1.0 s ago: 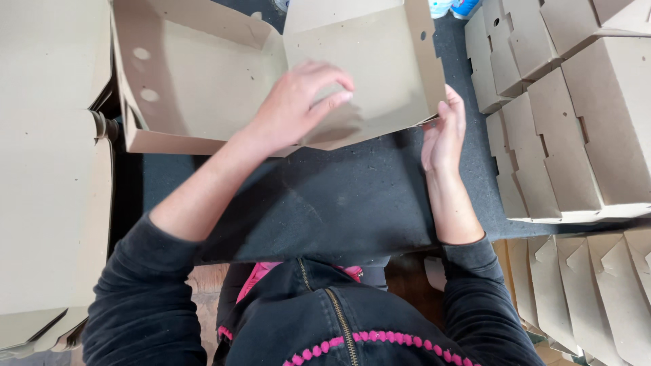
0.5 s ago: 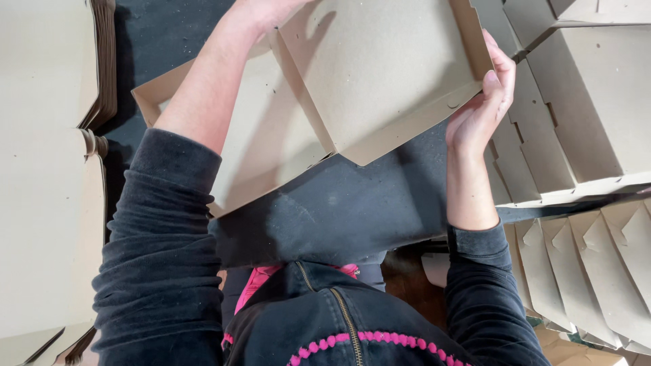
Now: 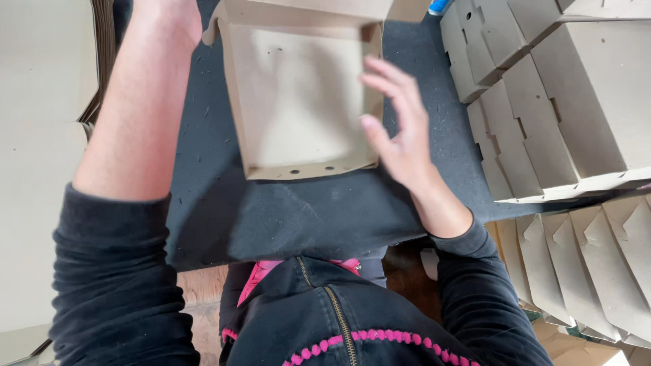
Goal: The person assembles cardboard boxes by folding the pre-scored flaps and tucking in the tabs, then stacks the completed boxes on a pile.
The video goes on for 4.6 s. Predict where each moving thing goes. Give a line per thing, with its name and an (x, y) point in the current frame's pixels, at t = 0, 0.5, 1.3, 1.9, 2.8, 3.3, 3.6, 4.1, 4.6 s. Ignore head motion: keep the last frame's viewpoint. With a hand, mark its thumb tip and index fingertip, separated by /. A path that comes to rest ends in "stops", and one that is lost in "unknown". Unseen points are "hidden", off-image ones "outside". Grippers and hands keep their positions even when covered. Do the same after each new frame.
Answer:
brown cardboard box with hinged lid: (297, 79) (255, 62) (261, 67) (270, 65) (344, 65) stops
right hand: (363, 122)/(365, 74) (293, 157)/(292, 116) (363, 113)/(364, 113) (357, 117)/(358, 116) (388, 132)/(389, 112) (324, 122)/(323, 122) (326, 115)/(327, 116) stops

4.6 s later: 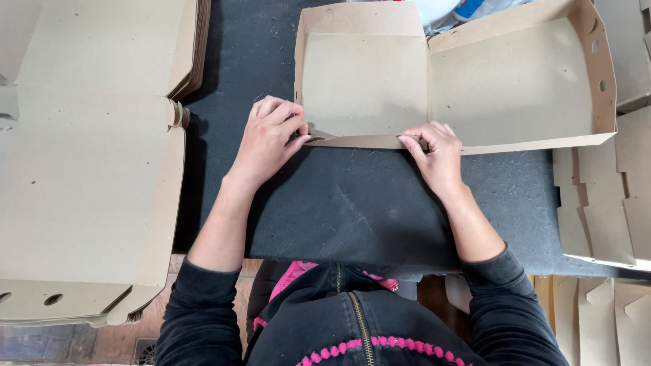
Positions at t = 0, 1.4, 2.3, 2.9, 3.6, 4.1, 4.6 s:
brown cardboard box with hinged lid: (437, 81) (431, 99) (405, 93) (397, 93) (529, 48) outside outside
left hand: (305, 135)/(299, 136) (440, 39)/outside (361, 173)/(360, 110) (344, 138)/(336, 114) (338, 126)/(337, 95) (342, 128)/(342, 96) (347, 132)/(344, 100)
right hand: (402, 136)/(404, 138) (501, 159)/(521, 139) (478, 137)/(472, 120) (470, 139)/(456, 128) (631, 151)/outside outside outside

